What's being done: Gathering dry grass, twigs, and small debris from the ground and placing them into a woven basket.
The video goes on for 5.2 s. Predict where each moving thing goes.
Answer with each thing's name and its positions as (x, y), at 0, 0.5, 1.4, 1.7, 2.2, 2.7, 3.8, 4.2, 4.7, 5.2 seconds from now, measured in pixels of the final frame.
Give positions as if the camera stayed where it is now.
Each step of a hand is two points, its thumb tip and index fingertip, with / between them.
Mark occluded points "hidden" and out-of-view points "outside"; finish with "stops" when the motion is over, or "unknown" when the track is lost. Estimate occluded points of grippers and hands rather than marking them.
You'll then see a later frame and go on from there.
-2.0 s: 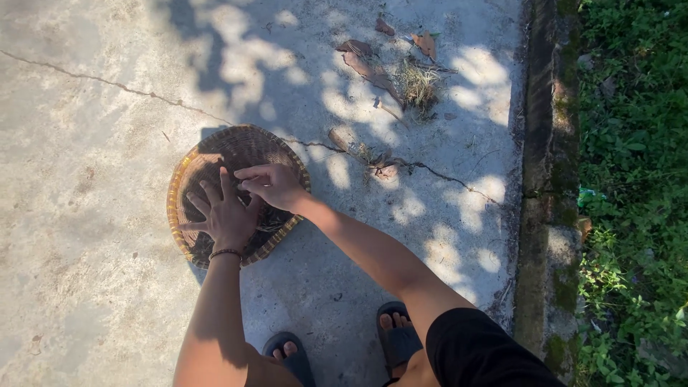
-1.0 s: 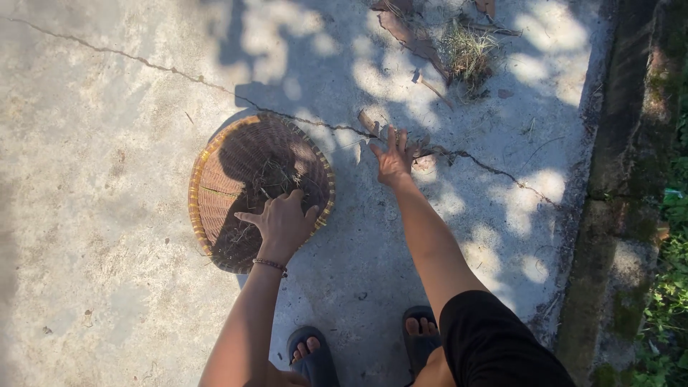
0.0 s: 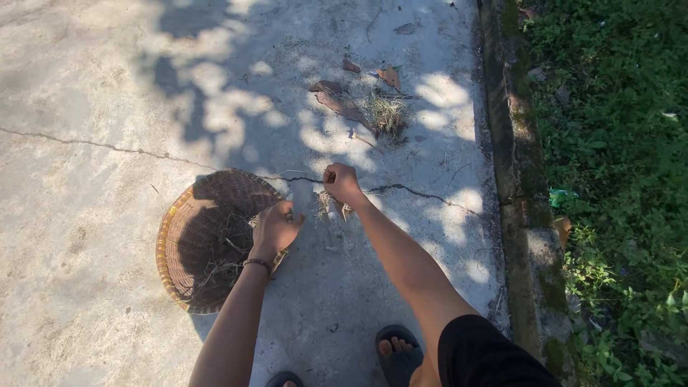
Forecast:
small tuft of dry grass: (328, 181) (256, 222) (200, 256) stops
small brown dry leaf: (326, 204) (326, 204) (326, 204) (326, 204) (319, 218) (287, 207) (271, 213) (226, 226) (255, 231) (255, 231)
left hand: (302, 221)/(291, 212) (268, 220)/(251, 187) (294, 259)/(279, 230) (283, 251)/(280, 240) (229, 249)/(226, 241) (281, 220)/(280, 207) (270, 217)/(274, 212) (226, 229)/(221, 233) (246, 256)/(226, 240) (262, 275)/(246, 260)
right hand: (327, 187)/(326, 183) (251, 200)/(252, 196) (291, 253)/(278, 202) (297, 250)/(280, 208) (302, 212)/(297, 201) (274, 198)/(272, 186) (297, 174)/(303, 167) (293, 176)/(297, 170) (292, 182)/(289, 171) (304, 247)/(317, 224)

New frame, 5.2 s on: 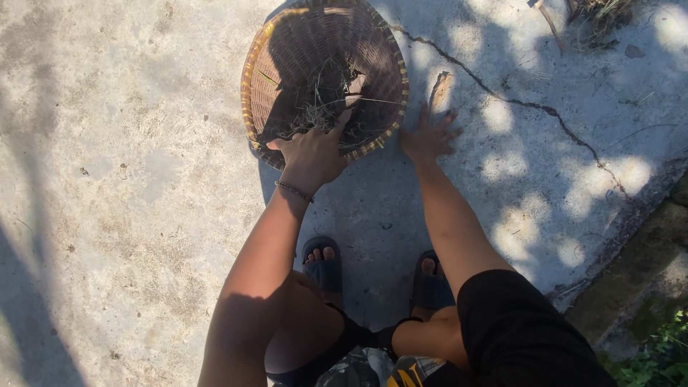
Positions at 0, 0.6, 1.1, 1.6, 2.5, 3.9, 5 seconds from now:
narrow pale dry leaf: (440, 91) (435, 100) (447, 60) (399, 119) (388, 57) hidden (321, 105)
left hand: (354, 155)/(341, 127) (368, 133)/(361, 110) (414, 111)/(427, 109) (393, 96)/(389, 112) (369, 87)/(362, 104) (382, 89)/(366, 94) (333, 117)/(325, 98)
right hand: (398, 128)/(425, 107) (446, 122)/(443, 118) (448, 67)/(461, 58) (401, 70)/(407, 61) (384, 79)/(392, 62) (363, 60)/(363, 55) (439, 65)/(439, 63)

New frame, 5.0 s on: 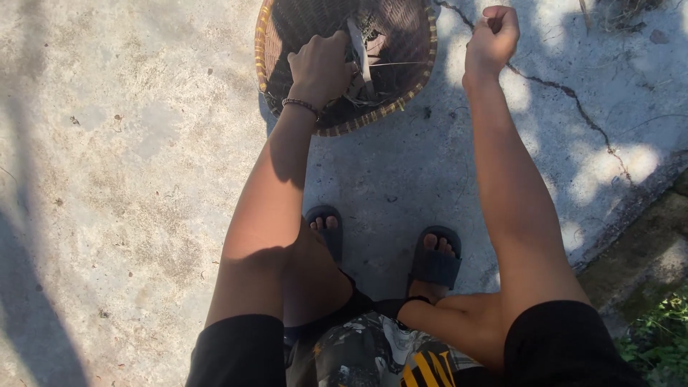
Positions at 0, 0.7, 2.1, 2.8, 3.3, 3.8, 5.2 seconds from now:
woven basket: (346, 54) (338, 42) (343, 43) (343, 43) (343, 43) (343, 43) outside
left hand: (353, 73)/(345, 51) (367, 96)/(357, 83) (369, 38)/(372, 27) (363, 34)/(360, 7) (326, 6)/(323, 21) (340, 15)/(333, 9) (428, 156)/(441, 151)
right hand: (467, 25)/(466, 22) (408, 97)/(420, 66) (380, 21)/(382, 24) (361, 53)/(364, 58) (328, 17)/(330, 27) (358, 23)/outside outside

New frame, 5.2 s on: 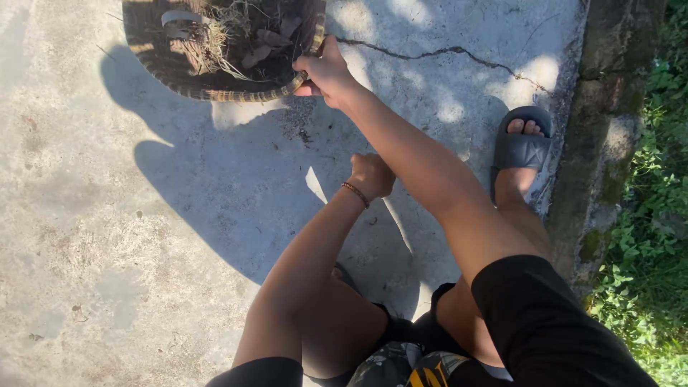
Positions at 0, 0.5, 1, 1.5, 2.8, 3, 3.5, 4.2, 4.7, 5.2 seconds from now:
woven basket: (224, 32) outside stops
left hand: (385, 178)/(392, 167) (371, 133)/(357, 118) (463, 14)/(442, 6) outside outside outside outside outside outside outside
right hand: (295, 62)/(310, 43) outside outside outside outside outside outside outside outside outside

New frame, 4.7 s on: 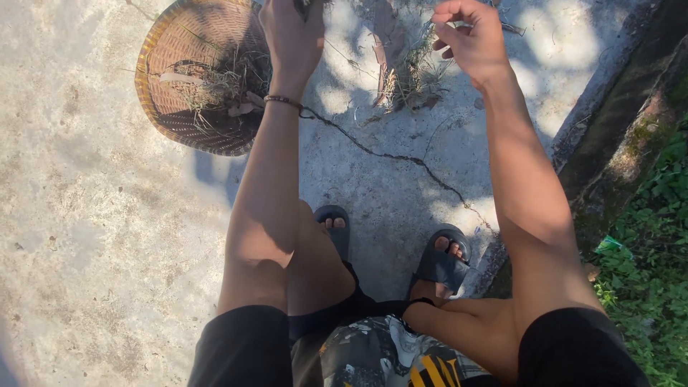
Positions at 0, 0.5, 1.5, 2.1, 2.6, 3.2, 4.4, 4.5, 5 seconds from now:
large clump of dry grass: (305, 8) (278, 33) (236, 74) stops
long brown dry leaf: (385, 48) (385, 48) (385, 48) (417, 47) (406, 53) (432, 44) (245, 76) stops
left hand: outside (307, 63)/(284, 35) (376, 117)/(364, 103) (404, 43)/(398, 45) (395, 52)/(391, 49) (379, 9)/(378, 7) unknown
right hand: (433, 31)/(433, 17) (487, 131)/(516, 115) (400, 91)/(400, 79) (440, 45)/(440, 27) (412, 48)/(414, 41) outside/(461, 9) (328, 29)/(331, 25) (353, 44)/(356, 38) (349, 106)/(341, 81)

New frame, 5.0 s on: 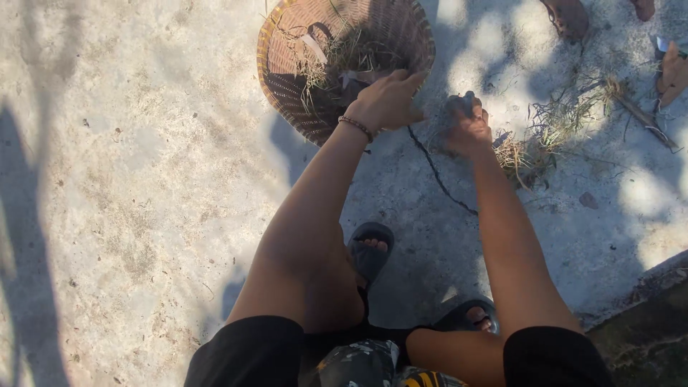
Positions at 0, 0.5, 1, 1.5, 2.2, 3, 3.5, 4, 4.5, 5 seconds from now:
tangled wad of grass and roots: (516, 157) (516, 157) (539, 147) (623, 134) (669, 65) (396, 68) (463, 49) (387, 48) (334, 59) hidden
left hand: (418, 117)/(413, 72) (442, 116)/(428, 88) (496, 169)/(524, 112) (584, 134)/(591, 107) (391, 1)/(388, 16) (373, 38)/(372, 39) (288, 16)/(297, 21) (385, 41)/(387, 32) (332, 66)/(314, 42) (413, 70)/(414, 32)
right hand: (448, 135)/(451, 107) (444, 165)/(458, 135) (551, 138)/(559, 130) (604, 126)/(635, 104) outside (412, 70)/(411, 68) (460, 24)/(460, 20) (393, 52)/(400, 36) (420, 42)/(427, 41) (498, 113)/(519, 94)

